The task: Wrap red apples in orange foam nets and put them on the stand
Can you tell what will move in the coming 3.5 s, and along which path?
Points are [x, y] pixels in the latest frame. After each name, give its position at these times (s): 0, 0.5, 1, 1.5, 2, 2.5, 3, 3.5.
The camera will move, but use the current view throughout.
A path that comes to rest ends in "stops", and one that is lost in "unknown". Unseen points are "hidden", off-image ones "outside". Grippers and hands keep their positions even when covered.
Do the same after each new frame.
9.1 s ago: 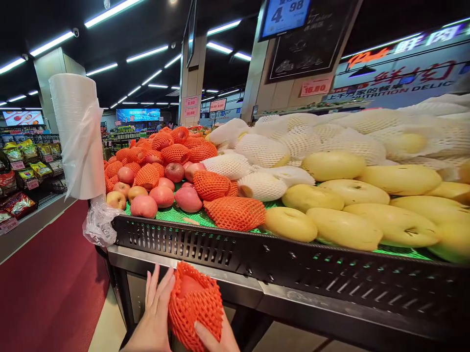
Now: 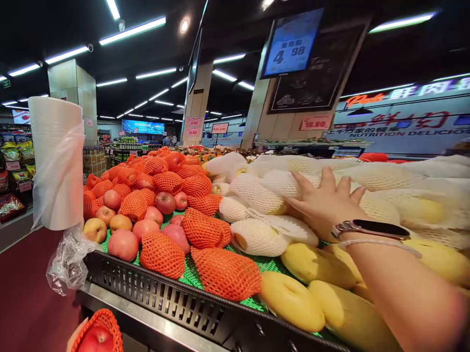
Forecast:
red apple in orange foam net: hidden hidden [131, 285] [170, 226] [110, 226] [106, 239] [128, 210] hidden
apple wrapped in orange foam net: [201, 229] [201, 229] [194, 225] [204, 205] [204, 208] [220, 208] stops
bare red apple: hidden hidden [179, 224] [179, 224] [179, 224] [180, 223] [181, 214] [219, 192]

